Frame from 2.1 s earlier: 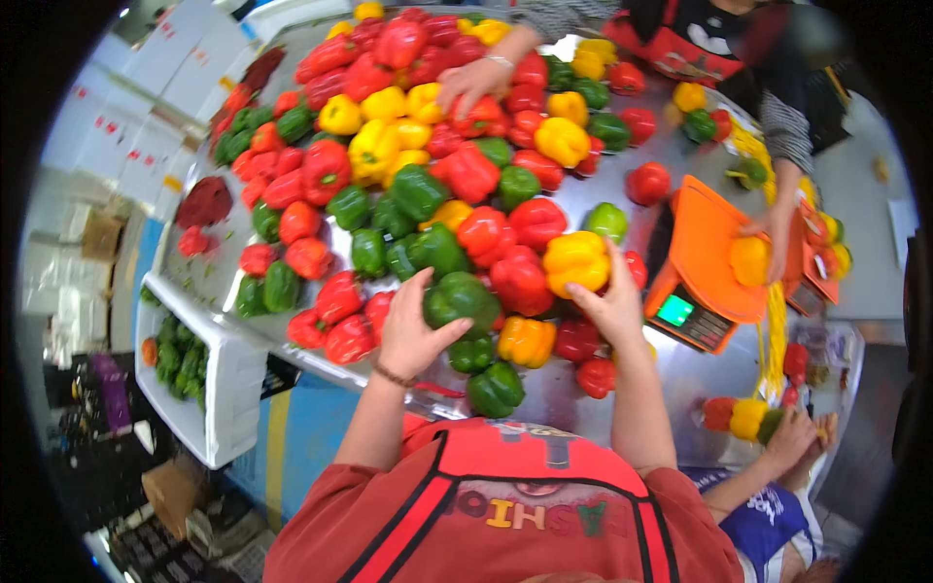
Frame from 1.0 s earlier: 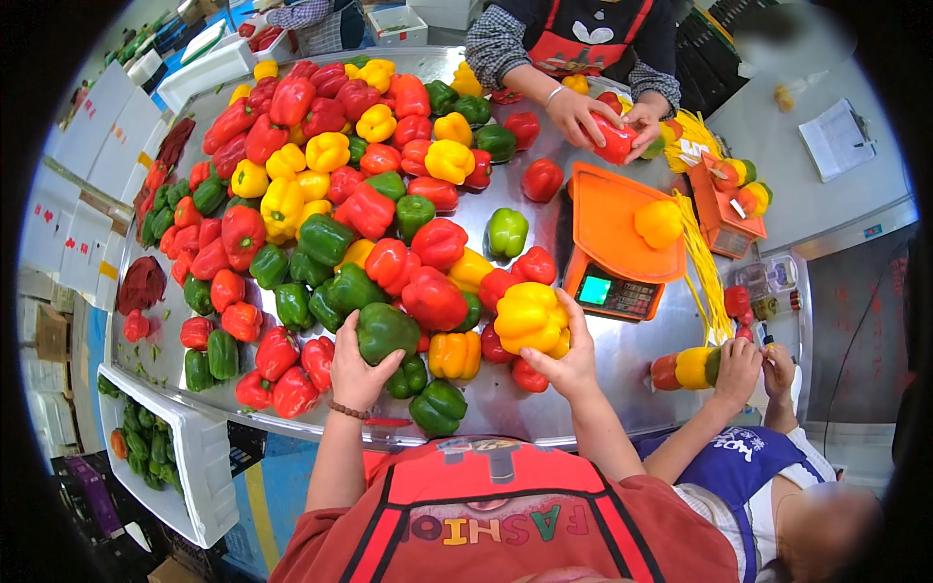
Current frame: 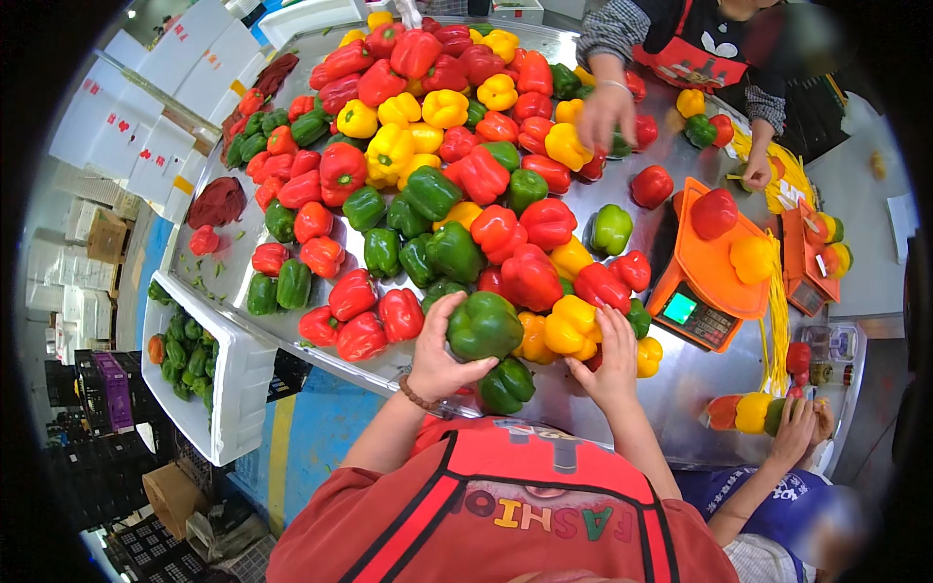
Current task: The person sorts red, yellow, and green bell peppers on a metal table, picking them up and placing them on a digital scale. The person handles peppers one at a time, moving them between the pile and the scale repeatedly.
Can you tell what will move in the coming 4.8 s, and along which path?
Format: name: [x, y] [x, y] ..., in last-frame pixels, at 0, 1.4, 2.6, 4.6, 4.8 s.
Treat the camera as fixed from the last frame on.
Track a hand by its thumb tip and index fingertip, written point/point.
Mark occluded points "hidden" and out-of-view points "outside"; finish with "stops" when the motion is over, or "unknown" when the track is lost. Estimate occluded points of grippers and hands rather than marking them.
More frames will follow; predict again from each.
round green bell pepper: [484, 326] [517, 325] [502, 317] stops
long green bell pepper: [455, 252] [704, 292] [672, 300] [590, 379] [573, 395]
left hand: [490, 361]/[461, 295] [525, 317]/[530, 290] [514, 320]/[507, 303] [446, 313]/[426, 285] [439, 285]/[412, 257]
right hand: [569, 362]/[597, 312] [684, 314]/[734, 294] [656, 323]/[704, 296] [586, 414]/[605, 348] [570, 423]/[584, 369]

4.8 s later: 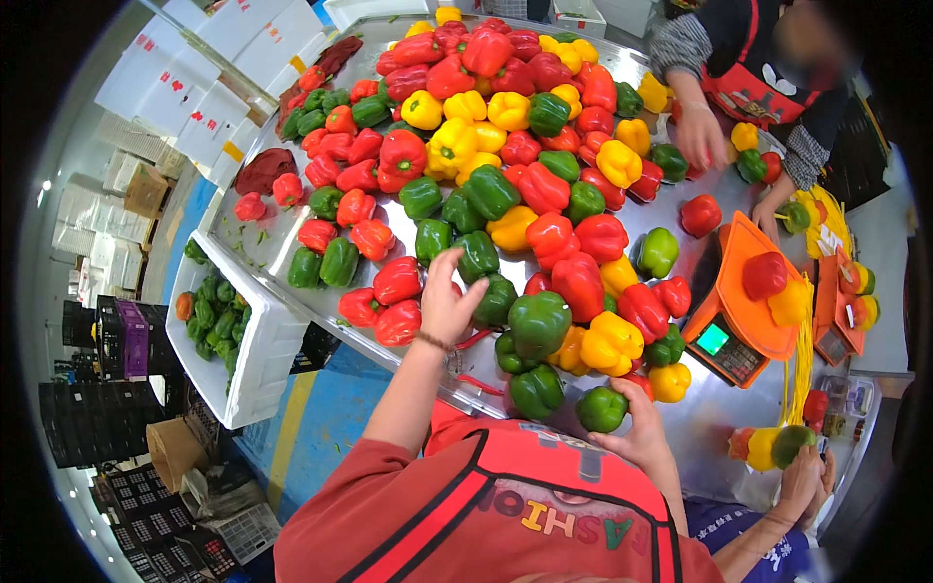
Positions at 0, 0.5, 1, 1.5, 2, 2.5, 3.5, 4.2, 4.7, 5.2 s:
round green bell pepper: [538, 324] [538, 324] [538, 324] [542, 314] [517, 303] [519, 281] [569, 374] [576, 361] [528, 324] [653, 353]
dark green bell pepper: [536, 392] [536, 392] [529, 396] [543, 397] [642, 358] [682, 354] [774, 308] stops
left hand: [486, 283]/[463, 252] [501, 273]/[475, 236] [512, 380]/[503, 345] [547, 342]/[515, 277] [526, 343]/[487, 264] [526, 314]/[494, 253] [552, 416]/[549, 321] [563, 401]/[564, 313] [533, 369]/[501, 276] [580, 397]/[589, 326]
right hand: [592, 437]/[615, 386] [588, 423]/[600, 396] [541, 423]/[530, 372] [541, 429]/[559, 365] [657, 396]/[649, 330] [697, 380]/[696, 337] [578, 412]/[601, 370] [594, 390]/[603, 368] [575, 404]/[581, 384] [648, 390]/[690, 334]

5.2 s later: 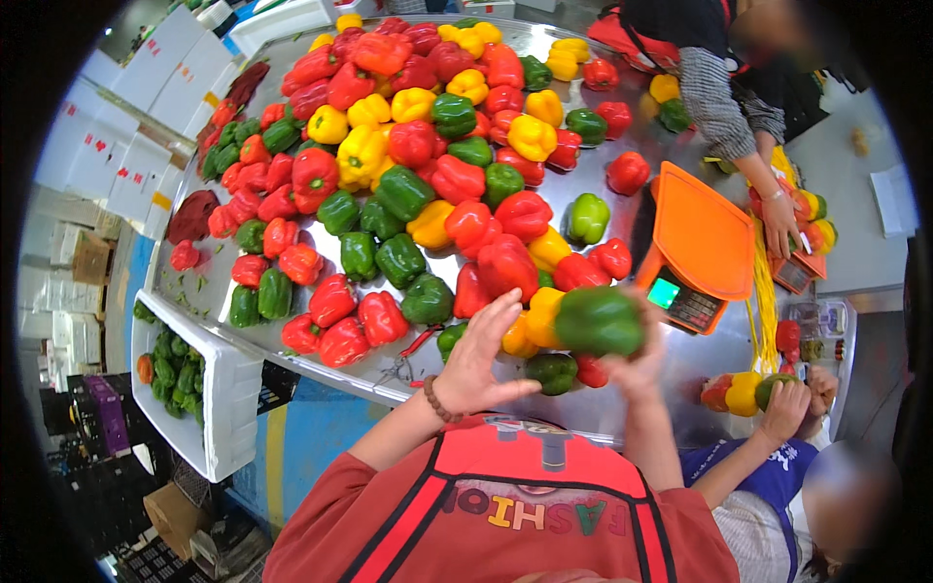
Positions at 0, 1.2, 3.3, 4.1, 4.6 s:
round green bell pepper: [599, 322] [748, 247] stops
red bell pepper: [472, 227] [439, 221] [715, 220] stops
small yellow bell pepper: [633, 345] [633, 345] [722, 276] [716, 264] [706, 257]
left hand: [533, 381]/[523, 309] [435, 241]/[417, 211] [499, 339]/[495, 321] stops
right hand: [602, 360]/[635, 294] [585, 301]/[593, 272] [717, 279]/[748, 269] [614, 364]/[622, 354] [699, 239]/[716, 225]

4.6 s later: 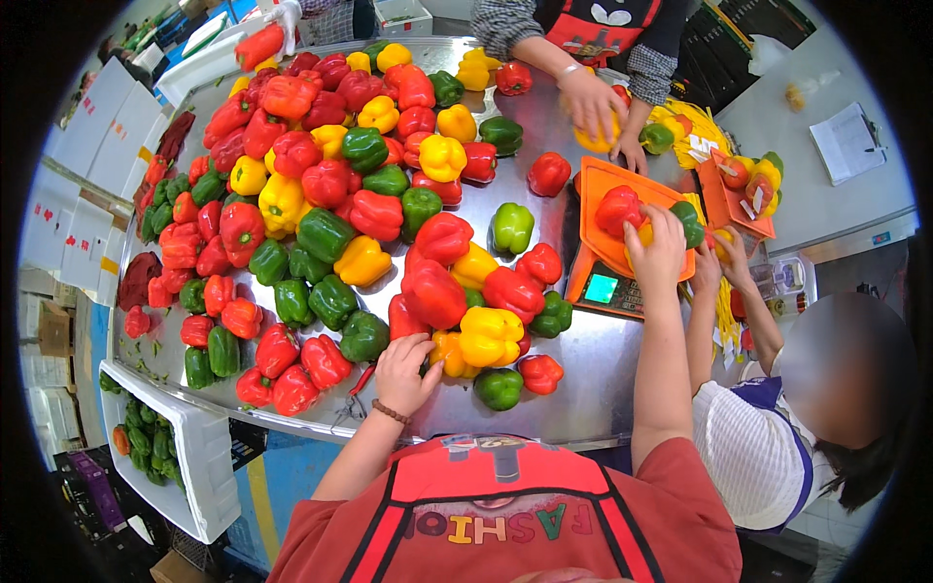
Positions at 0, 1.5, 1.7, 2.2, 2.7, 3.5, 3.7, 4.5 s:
large yellow bell pepper: [491, 335] [488, 334] [559, 332] [592, 335] [589, 339] [585, 339] stops
tapered yellow bell pepper: [362, 261] [362, 261] [362, 261] [362, 261] [377, 255] [418, 354] [425, 353] [444, 368]
left hand: [440, 363]/[432, 346] [459, 383]/[450, 333] [455, 376]/[453, 332] [458, 377]/[451, 335] [383, 273]/[366, 235] [389, 349]/[407, 315] [401, 348]/[415, 319] [415, 361]/[440, 326]
right hand: [626, 228]/[643, 211] [493, 363]/[505, 316] [550, 361]/[584, 313] [581, 348]/[613, 318] [578, 352]/[607, 318] [582, 337]/[599, 312] [575, 344]/[592, 317] [567, 325]/[591, 292]

